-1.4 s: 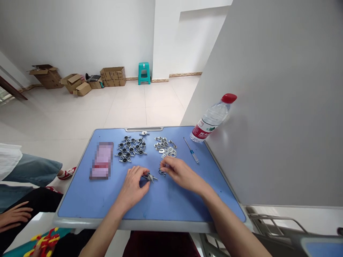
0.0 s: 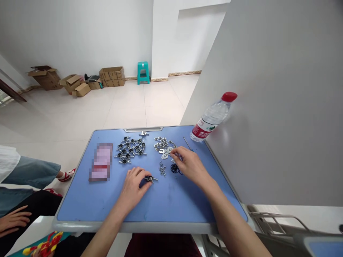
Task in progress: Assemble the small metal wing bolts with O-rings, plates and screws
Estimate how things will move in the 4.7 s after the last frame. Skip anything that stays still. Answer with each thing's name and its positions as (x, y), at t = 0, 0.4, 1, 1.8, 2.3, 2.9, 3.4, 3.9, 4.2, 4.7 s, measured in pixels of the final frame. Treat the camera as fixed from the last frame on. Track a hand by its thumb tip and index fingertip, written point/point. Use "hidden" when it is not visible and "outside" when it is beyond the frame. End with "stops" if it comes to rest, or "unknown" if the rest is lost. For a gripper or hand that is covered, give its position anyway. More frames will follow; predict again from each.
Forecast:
oval metal plate: hidden hidden hidden (174, 148) (151, 172) (149, 176) (149, 175) (150, 178) stops
left hand: (149, 181)/(151, 179) (148, 181)/(150, 177) (147, 181)/(150, 176) (145, 181)/(150, 176) (143, 174)/(147, 174) (145, 175)/(146, 182) (149, 179)/(149, 183) (148, 183)/(148, 189) (147, 185)/(150, 187) (143, 181)/(151, 178)
right hand: (173, 155)/(171, 157) (177, 152)/(175, 151) (168, 151)/(170, 146) (174, 148)/(172, 150) (154, 171)/(155, 175) (152, 173)/(153, 178) (152, 175)/(152, 179) (155, 179)/(153, 182) (160, 181)/(158, 187) (159, 179)/(156, 185)

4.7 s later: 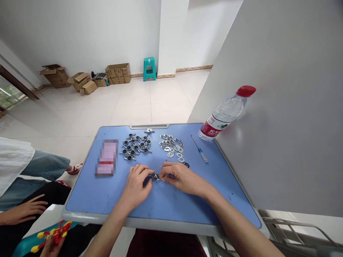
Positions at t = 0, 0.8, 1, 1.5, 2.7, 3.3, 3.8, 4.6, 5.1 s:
left hand: (148, 178)/(156, 175) (155, 179)/(157, 173) (156, 178)/(157, 173) (154, 175)/(157, 174) (154, 176)/(158, 175) stops
right hand: (164, 177)/(161, 183) (165, 170)/(165, 173) (165, 177)/(164, 176) (166, 178)/(163, 179) (177, 166)/(174, 170) (176, 170)/(175, 175) (176, 169)/(174, 174) (166, 176)/(160, 177) (165, 177)/(159, 181)

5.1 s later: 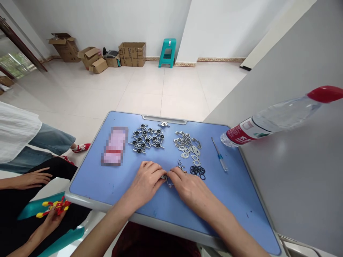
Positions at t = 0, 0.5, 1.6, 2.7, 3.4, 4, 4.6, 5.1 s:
right hand: (176, 177)/(169, 180) (180, 175)/(171, 173) (183, 167)/(178, 174) (180, 169)/(176, 176) (180, 171)/(169, 162) (181, 174)/(169, 163) (179, 172)/(170, 162) (181, 173)/(171, 162)

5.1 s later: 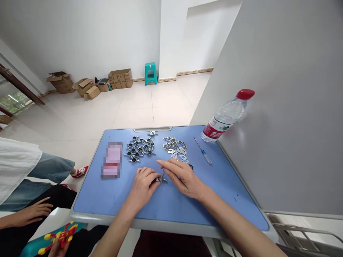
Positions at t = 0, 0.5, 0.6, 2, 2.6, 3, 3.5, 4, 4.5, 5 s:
oval metal plate: (161, 178) (161, 178) (161, 179) (158, 173) stops
small thin metal screwdriver: (163, 173) (164, 175) (164, 175) (170, 159) (172, 160) (168, 170) (170, 171) (172, 169) (171, 175) (165, 180)
left hand: (159, 181)/(162, 179) (159, 180)/(162, 178) (159, 179)/(162, 178) (154, 174)/(157, 164) (160, 174)/(162, 176) (159, 175)/(161, 179) stops
right hand: (167, 171)/(156, 162) (165, 170)/(157, 168) (164, 170)/(158, 168) (178, 153)/(174, 150) (181, 155)/(176, 152) (173, 166)/(167, 166) (171, 167)/(165, 167) (173, 165)/(167, 164) (171, 176)/(166, 181) (170, 182)/(164, 186)

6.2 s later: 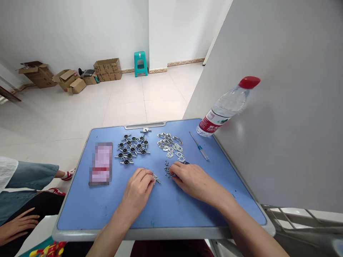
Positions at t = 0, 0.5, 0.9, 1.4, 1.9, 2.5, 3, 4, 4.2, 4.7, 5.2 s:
small thin metal screwdriver: hidden hidden hidden hidden hidden (170, 177) (159, 176) stops
right hand: (177, 174)/(175, 179) (175, 174)/(175, 180) (172, 173)/(173, 179) (164, 176)/(162, 181) (163, 178)/(161, 185) (167, 166)/(157, 159) (162, 170)/(159, 176) (157, 172)/(146, 166) (155, 173)/(147, 168) (158, 174)/(152, 168) (159, 176)/(148, 171)

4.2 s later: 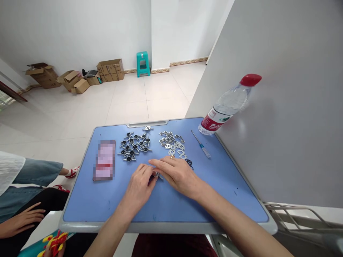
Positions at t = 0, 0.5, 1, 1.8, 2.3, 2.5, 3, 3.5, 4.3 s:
right hand: (157, 168)/(149, 163) (159, 169)/(154, 164) (161, 171)/(150, 166) (160, 166)/(155, 165) (159, 167)/(156, 168) (162, 167)/(154, 162) (166, 168)/(155, 161) (161, 168)/(158, 170) (162, 168)/(158, 167)

